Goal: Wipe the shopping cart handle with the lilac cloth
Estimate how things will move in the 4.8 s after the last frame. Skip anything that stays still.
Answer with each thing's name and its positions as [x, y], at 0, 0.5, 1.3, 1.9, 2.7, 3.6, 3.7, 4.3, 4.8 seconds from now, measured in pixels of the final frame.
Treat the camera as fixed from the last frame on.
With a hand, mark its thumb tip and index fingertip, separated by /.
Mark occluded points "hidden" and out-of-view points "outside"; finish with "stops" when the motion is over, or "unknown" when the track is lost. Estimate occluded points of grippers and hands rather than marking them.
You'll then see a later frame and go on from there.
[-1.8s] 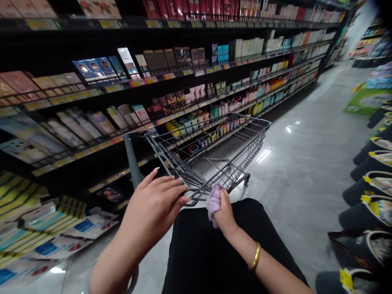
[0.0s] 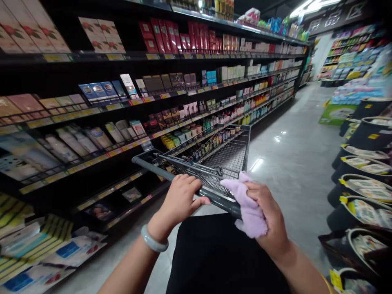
lilac cloth: [248, 204] [250, 203] [282, 177] [247, 176] [235, 166] [240, 173] [238, 173] [219, 139] [223, 149]
grey wire shopping cart: [214, 165] [212, 164] [224, 156] [226, 157] [216, 162] [209, 164] [209, 163] [209, 158] [207, 161]
left hand: [212, 199]/[200, 193] [223, 198]/[208, 193] [223, 172]/[219, 168] [214, 174]/[207, 178] [215, 189]/[207, 196] [201, 171]/[198, 174] [203, 167]/[196, 172] [192, 143]/[193, 146] [193, 141]/[194, 144]
right hand: [247, 208]/[244, 199] [252, 204]/[247, 198] [283, 182]/[276, 175] [236, 177]/[231, 171] [228, 161]/[224, 161] [234, 163]/[230, 164] [234, 159]/[229, 159] [220, 138]/[215, 134] [218, 157]/[216, 160]

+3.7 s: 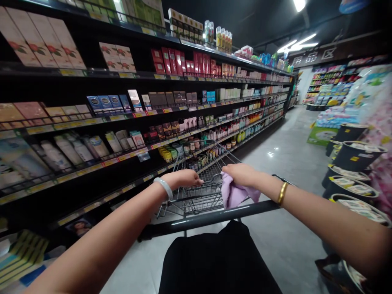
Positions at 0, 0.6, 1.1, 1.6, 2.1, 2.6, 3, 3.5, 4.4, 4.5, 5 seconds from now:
lilac cloth: [236, 191] [218, 156] [221, 165] [206, 168] [201, 177] [203, 177] [224, 164] [240, 184] [214, 198] [206, 206] [187, 210]
grey wire shopping cart: [208, 180] [207, 174] [205, 177] [204, 178] [204, 179] [204, 178] [205, 180] [207, 182] [212, 186] stops
left hand: [202, 184]/[196, 188] [192, 158]/[192, 161] [193, 156]/[193, 159] [193, 156]/[194, 159] [194, 156]/[194, 159] [193, 157]/[194, 160] [192, 160]/[193, 162] [195, 169]/[194, 173] [202, 197]/[199, 196] [196, 198]/[197, 193] [168, 214]/[172, 211]
right hand: [232, 177]/[227, 176] [219, 154]/[214, 150] [216, 173]/[214, 176] [197, 179]/[194, 182] [193, 189]/[193, 192] [203, 186]/[201, 187] [222, 168]/[220, 170] [247, 183]/[244, 184] [220, 203]/[216, 199] [212, 207]/[207, 203] [191, 214]/[187, 209]

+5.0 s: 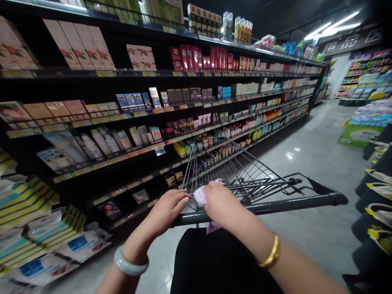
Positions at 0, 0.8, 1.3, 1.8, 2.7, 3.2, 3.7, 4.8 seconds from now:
lilac cloth: [205, 198] [199, 211] [280, 200] [261, 207] [297, 188] [296, 202] [294, 192] [294, 191]
grey wire shopping cart: [230, 180] [232, 183] [232, 181] [232, 183] [249, 177] [254, 172] [247, 168] [220, 180]
left hand: [188, 199]/[191, 198] [186, 202]/[192, 204] [190, 205]/[192, 215] [197, 204]/[200, 215] [277, 231]/[268, 209] [249, 195]/[245, 180] [250, 187]/[243, 185] [254, 194]/[255, 191]
right hand: [209, 202]/[205, 198] [192, 228]/[188, 222] [278, 213]/[270, 205] [268, 223]/[261, 215] [302, 200]/[296, 191] [307, 220]/[298, 210] [294, 207]/[282, 197] [285, 208]/[275, 203]

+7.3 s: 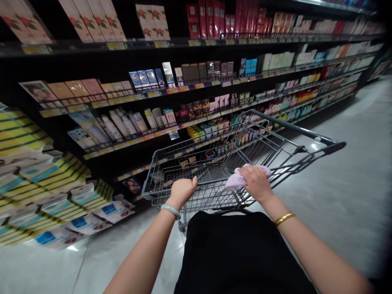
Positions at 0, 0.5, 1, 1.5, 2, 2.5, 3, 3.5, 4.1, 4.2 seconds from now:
lilac cloth: [243, 177] [222, 178] [235, 174] [241, 173] [230, 175] [253, 172] [213, 185] [205, 184] stops
grey wire shopping cart: [217, 165] [224, 165] [226, 162] [228, 160] [239, 155] [240, 157] [239, 160] stops
left hand: [196, 182]/[191, 184] [200, 179]/[198, 180] [203, 178]/[202, 181] [207, 177]/[205, 182] [211, 176]/[209, 180] [193, 179]/[187, 189] [190, 182]/[185, 191] stops
right hand: [243, 179]/[237, 171] [214, 180]/[213, 176] [226, 178]/[226, 173] [243, 175]/[234, 169] [226, 177]/[219, 172] [255, 173]/[246, 166] [216, 185]/[206, 179] [192, 200]/[192, 182] [191, 195]/[194, 184] [195, 194]/[197, 184]

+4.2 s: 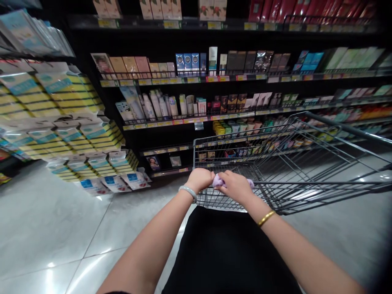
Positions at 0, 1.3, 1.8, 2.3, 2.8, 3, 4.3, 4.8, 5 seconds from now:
lilac cloth: [230, 180] [232, 181] [254, 181] [262, 181] [234, 180] [250, 180] [231, 178] [225, 186] [229, 203]
right hand: [217, 187]/[220, 178] [219, 185]/[220, 175] [242, 184]/[243, 174] [255, 185]/[253, 175] [225, 183]/[223, 174] [248, 184]/[242, 175] [227, 190]/[221, 188] [223, 191]/[218, 189] [234, 201]/[226, 196]

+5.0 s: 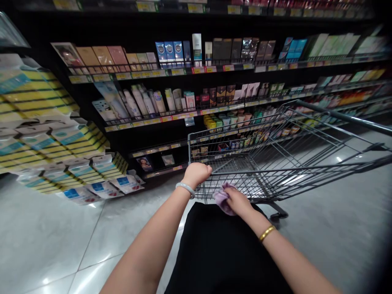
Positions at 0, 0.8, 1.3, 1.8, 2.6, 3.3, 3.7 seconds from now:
lilac cloth: [224, 198] [240, 172] [258, 171] [265, 176] [270, 183] [245, 174] [225, 171]
grey wire shopping cart: [266, 155] [269, 155] [268, 158] [268, 156] [272, 156] [275, 155] [270, 155]
left hand: [208, 168]/[203, 174] [209, 168]/[203, 175] [207, 168]/[201, 174] [213, 166]/[203, 175] [221, 174]/[205, 179] [225, 177]/[208, 181] [217, 177]/[207, 182]
right hand: [229, 195]/[221, 191] [239, 177]/[237, 168] [261, 177]/[255, 172] [268, 179]/[271, 172] [271, 181]/[280, 177] [247, 184]/[242, 174] [229, 178]/[225, 168]

